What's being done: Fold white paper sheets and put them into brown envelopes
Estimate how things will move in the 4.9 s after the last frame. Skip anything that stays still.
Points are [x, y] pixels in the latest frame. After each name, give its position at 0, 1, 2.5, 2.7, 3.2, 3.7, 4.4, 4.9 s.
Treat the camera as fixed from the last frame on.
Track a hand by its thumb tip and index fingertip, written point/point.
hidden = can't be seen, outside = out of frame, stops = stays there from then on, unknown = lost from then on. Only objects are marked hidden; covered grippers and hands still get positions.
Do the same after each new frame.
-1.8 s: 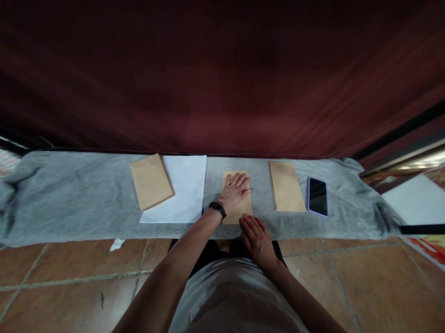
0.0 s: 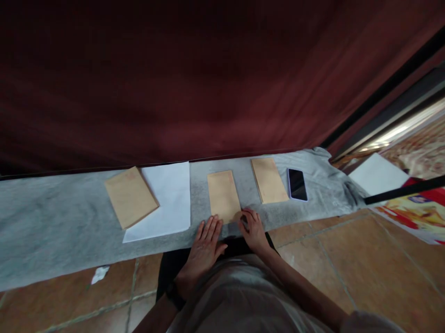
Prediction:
brown envelope: [224, 196] [268, 179] stops
white paper sheet: [163, 202] [163, 202] [161, 202] [182, 206] [218, 205] [223, 200] stops
left hand: [225, 243]/[223, 222] [225, 241]/[226, 223] [180, 222]/[184, 219] [213, 227]/[217, 219] [250, 232]/[251, 229] [227, 222]/[222, 207] [215, 212]/[209, 198] [235, 229]/[231, 212]
right hand: [242, 221]/[240, 213] [283, 193]/[283, 187] [246, 215]/[241, 206] [246, 215]/[240, 207] [244, 208]/[242, 203] [247, 206]/[246, 195] [235, 205]/[235, 192] [232, 215]/[230, 201]

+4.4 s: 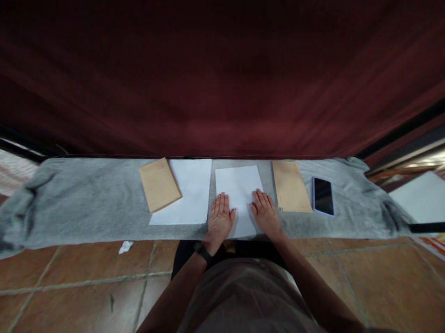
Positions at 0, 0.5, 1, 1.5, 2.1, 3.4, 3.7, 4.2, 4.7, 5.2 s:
white paper sheet: [239, 200] [241, 199] [241, 200] [242, 201] [238, 207] [241, 213] [241, 204] [240, 198] [240, 194] [239, 190]
left hand: [233, 211]/[228, 196] [250, 230]/[248, 213] [237, 231]/[234, 211] [221, 196]/[216, 190] [225, 193]/[220, 194] [213, 236]/[233, 227] [212, 233]/[231, 226] [222, 212]/[223, 212] [223, 192]/[221, 196] [220, 183]/[217, 183]
right hand: [252, 206]/[254, 193] [249, 216]/[248, 202] [258, 218]/[258, 204] [261, 198]/[261, 188] [257, 193]/[259, 197] [267, 247]/[256, 231] [269, 233]/[254, 221] [265, 214]/[263, 213] [262, 197]/[262, 197] [260, 187]/[264, 187]

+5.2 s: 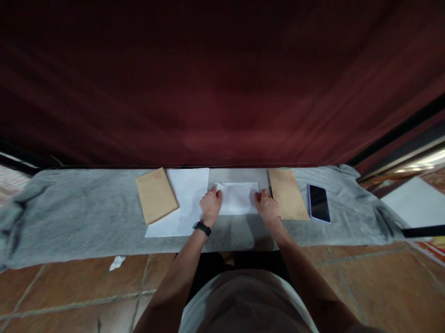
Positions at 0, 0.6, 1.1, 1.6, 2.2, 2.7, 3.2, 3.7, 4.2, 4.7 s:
left hand: [218, 192]/[215, 193] [220, 190]/[215, 191] [239, 200]/[237, 189] [236, 202]/[229, 190] [232, 202]/[228, 190] [240, 197]/[237, 186] [227, 199]/[218, 190] [227, 200]/[218, 191] [231, 210]/[225, 198] [228, 214]/[227, 203]
right hand: [257, 195]/[262, 195] [242, 200]/[243, 189] [242, 203]/[241, 191] [251, 195]/[255, 186] [243, 194]/[245, 184] [247, 194]/[249, 184] [247, 194]/[250, 183] [235, 203]/[234, 193] [250, 194]/[249, 186] [252, 189]/[250, 190]

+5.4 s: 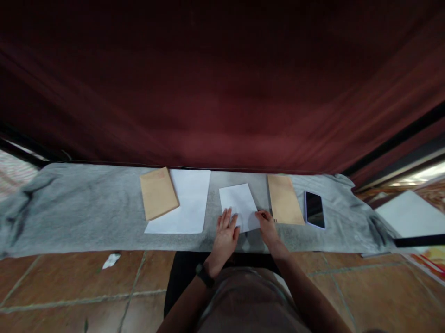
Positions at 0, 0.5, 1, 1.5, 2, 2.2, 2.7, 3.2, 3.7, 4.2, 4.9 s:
left hand: [236, 228]/[237, 217] [243, 237]/[242, 227] [244, 238]/[245, 224] [241, 238]/[242, 225] [230, 237]/[238, 226] [228, 233]/[235, 226] [223, 239]/[229, 235] [224, 222]/[224, 224] [222, 211]/[220, 212] [223, 205]/[219, 207] [229, 206]/[226, 201]
right hand: [257, 212]/[254, 213] [233, 220]/[226, 215] [225, 196]/[221, 189] [248, 229]/[243, 216] [252, 235]/[248, 221] [253, 234]/[248, 222] [256, 237]/[251, 235] [255, 219]/[255, 222] [251, 209]/[252, 212] [251, 202]/[253, 202] [237, 213]/[237, 201]

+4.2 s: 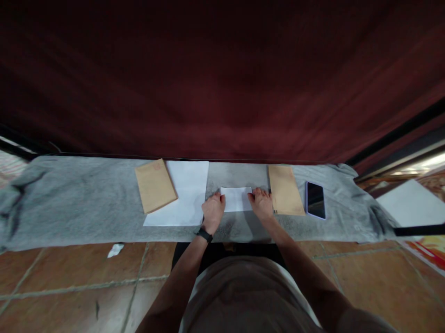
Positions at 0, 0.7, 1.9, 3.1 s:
left hand: [222, 197]/[218, 198] [228, 198]/[226, 193] [233, 206]/[230, 193] [247, 219]/[242, 204]
right hand: [251, 194]/[253, 193] [237, 204]/[237, 193] [236, 205]/[236, 192] [245, 205]/[247, 192]

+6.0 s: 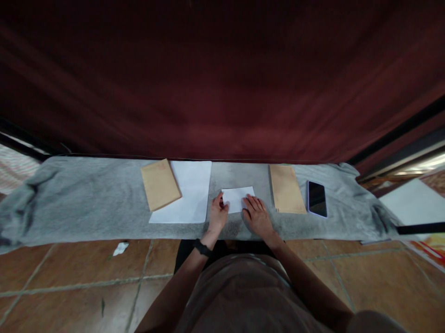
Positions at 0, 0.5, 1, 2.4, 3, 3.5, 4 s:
white paper sheet: [238, 200] [245, 189] [238, 202] stops
left hand: [226, 204]/[224, 194] [228, 195]/[220, 189] [226, 205]/[218, 186] [234, 220]/[234, 205] [236, 209]/[238, 196] [235, 210]/[232, 195] [234, 209]/[231, 194]
right hand: [245, 211]/[244, 201] [249, 198]/[242, 194] [257, 205]/[257, 196] [239, 206]/[235, 197] [240, 206]/[239, 194] [250, 205]/[249, 193] [244, 211]/[241, 199]

